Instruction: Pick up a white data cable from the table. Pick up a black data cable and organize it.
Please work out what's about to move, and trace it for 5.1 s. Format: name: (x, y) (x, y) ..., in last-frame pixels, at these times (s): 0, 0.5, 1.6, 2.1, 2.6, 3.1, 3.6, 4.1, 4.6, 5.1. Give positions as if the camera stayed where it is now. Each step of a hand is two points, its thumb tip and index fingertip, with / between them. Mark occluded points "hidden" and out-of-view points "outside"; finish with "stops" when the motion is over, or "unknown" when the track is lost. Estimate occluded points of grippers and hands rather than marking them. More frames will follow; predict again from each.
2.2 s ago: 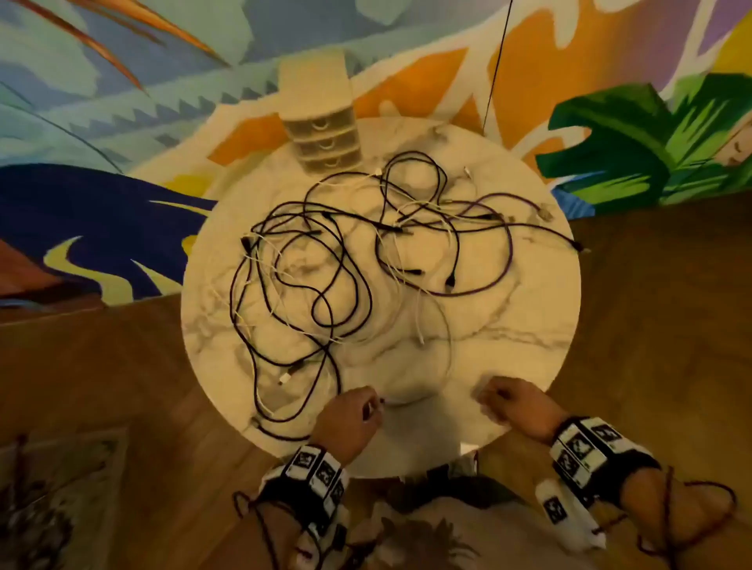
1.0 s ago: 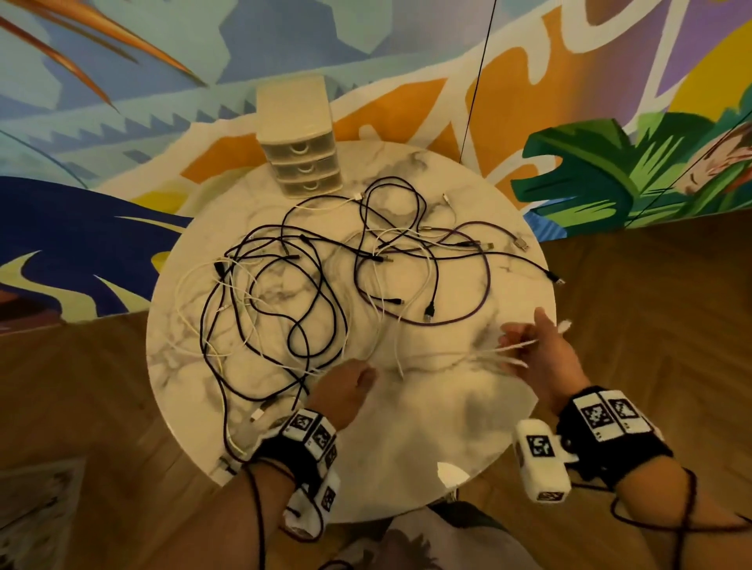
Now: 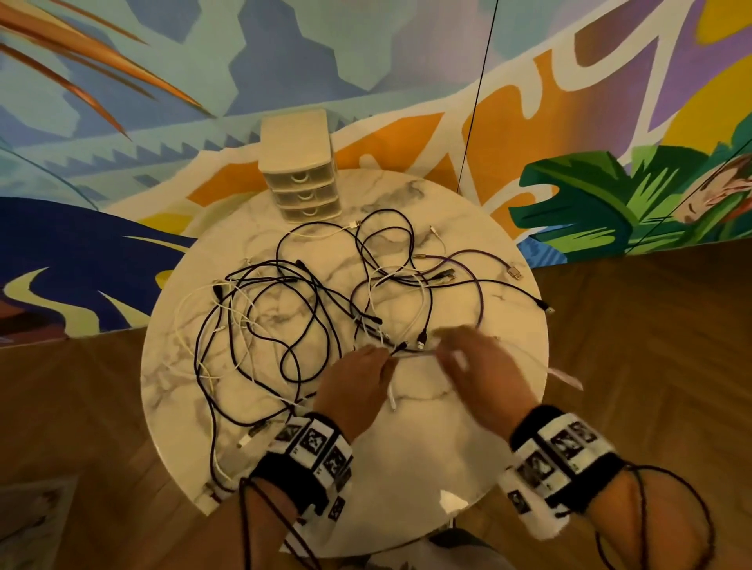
white data cable: (417, 354) (437, 318) (378, 360) (390, 330) (466, 343) (604, 360) (682, 380) (648, 361) (669, 407) (646, 403)
black data cable: (452, 283) (452, 283) (452, 283) (452, 283) (452, 283) (452, 283) (452, 283) (452, 283) (409, 291) (413, 309)
left hand: (394, 354)/(389, 364) (319, 377)/(323, 383) (370, 371)/(355, 362) (351, 294)/(355, 317) (365, 229)/(370, 230) (654, 261)/(643, 251) (717, 352)/(707, 353) (690, 345)/(684, 341) (543, 319)/(552, 307) (591, 322)/(588, 316)
right hand: (439, 348)/(433, 347) (500, 275)/(527, 309) (384, 343)/(420, 364) (416, 361)/(447, 383) (556, 441)/(562, 455) (637, 462)/(635, 462) (626, 360)/(620, 361) (606, 349)/(599, 371) (632, 329)/(619, 370) (622, 344)/(608, 329)

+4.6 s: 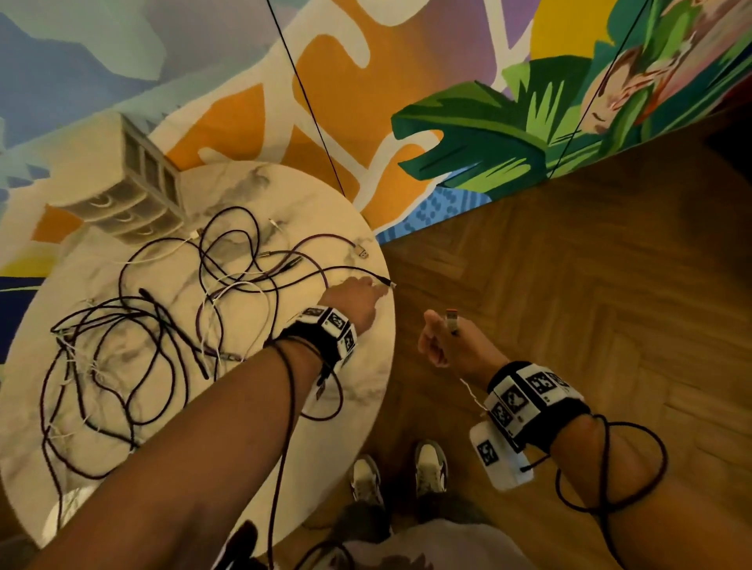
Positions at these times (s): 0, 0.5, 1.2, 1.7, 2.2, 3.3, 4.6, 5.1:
white data cable: (463, 381) (447, 378) (315, 328) (371, 285) (304, 328) (299, 322) hidden (373, 272)
black data cable: (308, 277) (302, 290) (230, 309) (298, 340) (260, 396) (270, 331) (287, 348) (341, 313)
left hand: (370, 302)/(386, 285) (394, 304)/(393, 297) (288, 320)/(293, 312) (298, 349)/(301, 356) (232, 313)/(237, 310) (259, 333)/(269, 338) (249, 374)/(259, 356) (348, 327)/(344, 325)
right hand: (426, 306)/(421, 350) (422, 322)/(417, 305) (278, 318)/(272, 330) (338, 244)/(332, 291) (254, 304)/(262, 369) (266, 317)/(290, 350) (295, 270)/(282, 301) (349, 253)/(336, 288)

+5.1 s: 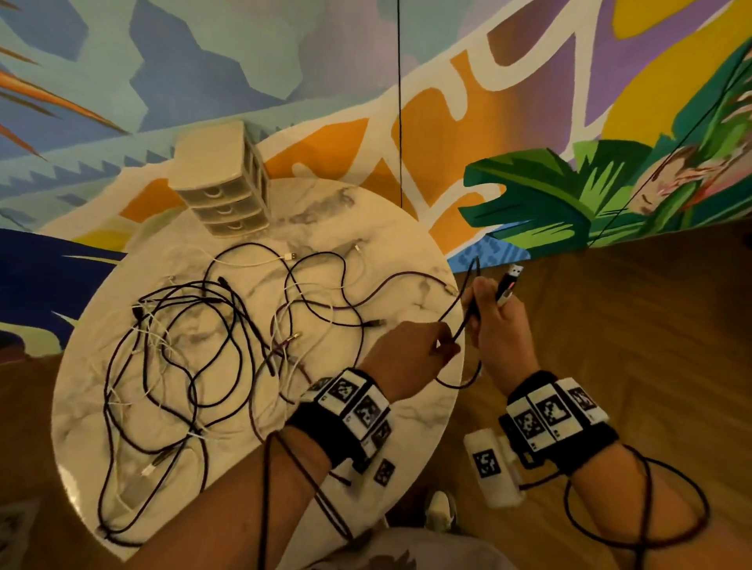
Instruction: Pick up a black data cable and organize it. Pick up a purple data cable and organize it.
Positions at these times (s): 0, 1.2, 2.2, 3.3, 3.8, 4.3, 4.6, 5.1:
white data cable: (505, 296) (655, 464) (599, 399) (591, 358) (544, 438) (532, 447) (515, 362) (522, 361)
black data cable: (458, 329) (661, 320) (605, 402) (570, 372) (548, 452) (525, 447) (502, 389) (499, 394)
purple data cable: (364, 301) (364, 301) (364, 301) (364, 301) (364, 301) (364, 301) (364, 301) (395, 294)
left hand: (460, 344)/(449, 342) (678, 335)/(669, 373) (733, 290)/(644, 287) (566, 392)/(559, 379) (587, 362)/(566, 357) (540, 378)/(556, 367) (517, 315)/(503, 312) (387, 307)/(375, 307)
right hand: (482, 275)/(465, 304) (595, 390)/(602, 419) (613, 469)/(617, 495) (556, 331)/(515, 347) unknown

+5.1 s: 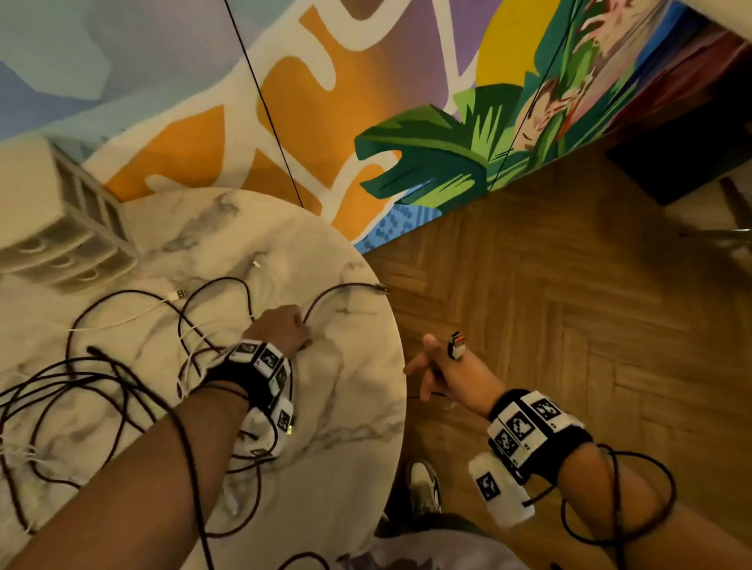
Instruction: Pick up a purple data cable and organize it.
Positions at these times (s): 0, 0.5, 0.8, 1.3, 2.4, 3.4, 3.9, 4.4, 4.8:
white data cable: (457, 351) (429, 356) (400, 378) (369, 331) (369, 369) (414, 375) (366, 320) (350, 354) (380, 416)
black data cable: (444, 394) (417, 415) (394, 351) (376, 390) (361, 364) (410, 400) (372, 321) (366, 423) (375, 414)
purple data cable: (311, 308) (305, 315) (338, 370) (335, 411) (345, 447) (324, 367) (333, 354) (325, 386) (296, 384)
left hand: (306, 325)/(293, 328) (304, 324)/(297, 328) (336, 387)/(332, 378) (326, 394)/(324, 385) (345, 357)/(348, 344) (251, 371)/(254, 381) (334, 367)/(333, 375) (324, 401)/(322, 395) (278, 413)/(278, 421)
right hand: (427, 330)/(405, 373) (400, 341)/(384, 378) (375, 312)/(354, 332) (328, 336)/(327, 354) (331, 376)/(336, 397) (425, 259)/(410, 316) (332, 318)/(305, 330) (313, 353)/(296, 379) (334, 313)/(320, 370)

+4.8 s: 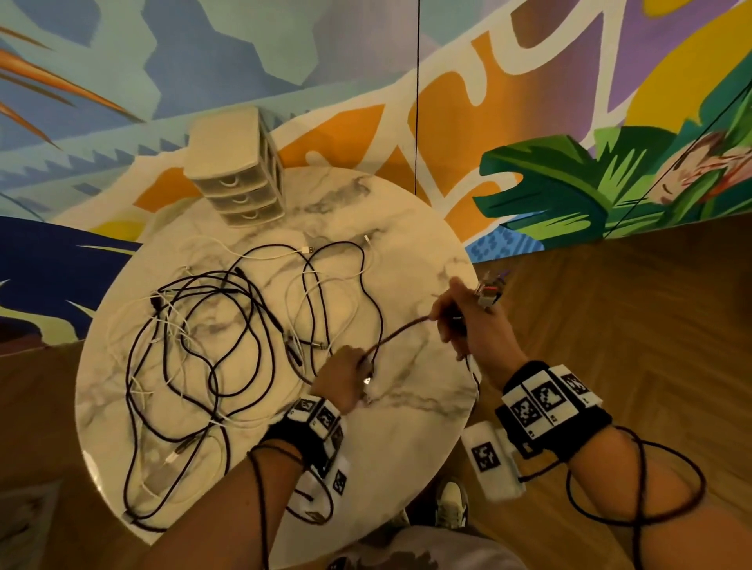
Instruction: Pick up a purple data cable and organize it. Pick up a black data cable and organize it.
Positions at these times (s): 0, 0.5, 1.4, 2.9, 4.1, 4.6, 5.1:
white data cable: (474, 369) (496, 338) (643, 401) (644, 379) outside (665, 396) (582, 434)
black data cable: (470, 367) (496, 352) (612, 416) (644, 384) outside (650, 332) (585, 364)
purple data cable: (399, 330) (399, 271) (621, 318) (639, 370) (689, 355) (576, 420) (584, 447)
left hand: (369, 358)/(365, 366) (294, 308)/(294, 321) (612, 329)/(586, 347) outside (704, 363)/(716, 376) (705, 335)/(679, 297) (561, 350)/(559, 349)
right hand: (457, 274)/(433, 315) (565, 218)/(526, 250) (703, 276)/(631, 300) (588, 395)/(592, 411) (707, 326)/(636, 305) (582, 328)/(572, 318) (542, 340)/(540, 374)

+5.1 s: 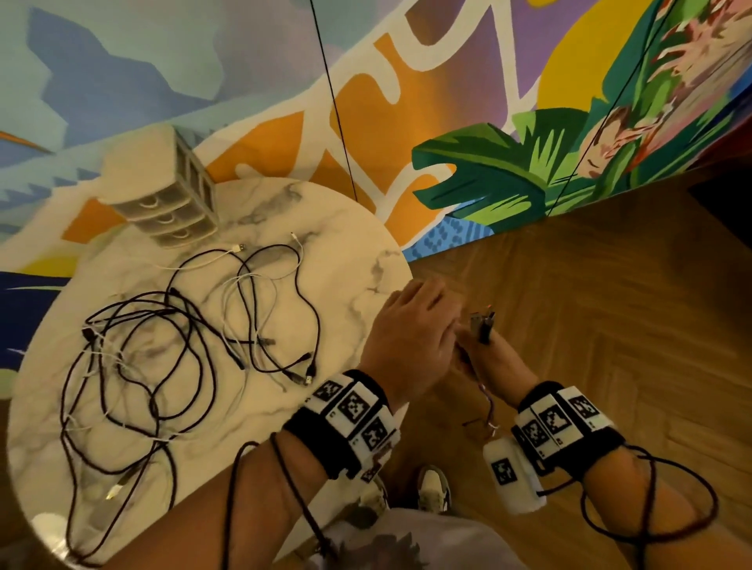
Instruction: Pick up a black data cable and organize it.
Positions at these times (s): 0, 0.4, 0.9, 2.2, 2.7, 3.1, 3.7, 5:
white data cable: (486, 397) (460, 397) (435, 347) (373, 362) (418, 282) (441, 344) (381, 310) (424, 320)
black data cable: (484, 331) (459, 407) (420, 408) (372, 380) (374, 384) (430, 365) (381, 391) (431, 319)
purple data cable: (489, 409) (452, 415) (410, 414) (373, 382) (375, 387) (427, 370) (381, 396) (420, 374)
black data cable: hidden (268, 248) (265, 257) (255, 296) (276, 297) (334, 355) (336, 356) (329, 369)
left hand: (450, 321)/(451, 321) (309, 367)/(294, 367) (325, 388)/(324, 373) (350, 410)/(357, 397) (380, 360)/(376, 346) (266, 375)/(270, 375) (327, 364)/(319, 374) (232, 405)/(231, 406)
right hand: (446, 316)/(446, 347) (433, 333)/(416, 366) (406, 344)/(388, 366) (381, 270)/(377, 328) (378, 271)/(381, 328) (457, 255)/(449, 299) (353, 308)/(324, 326) (418, 317)/(408, 339)

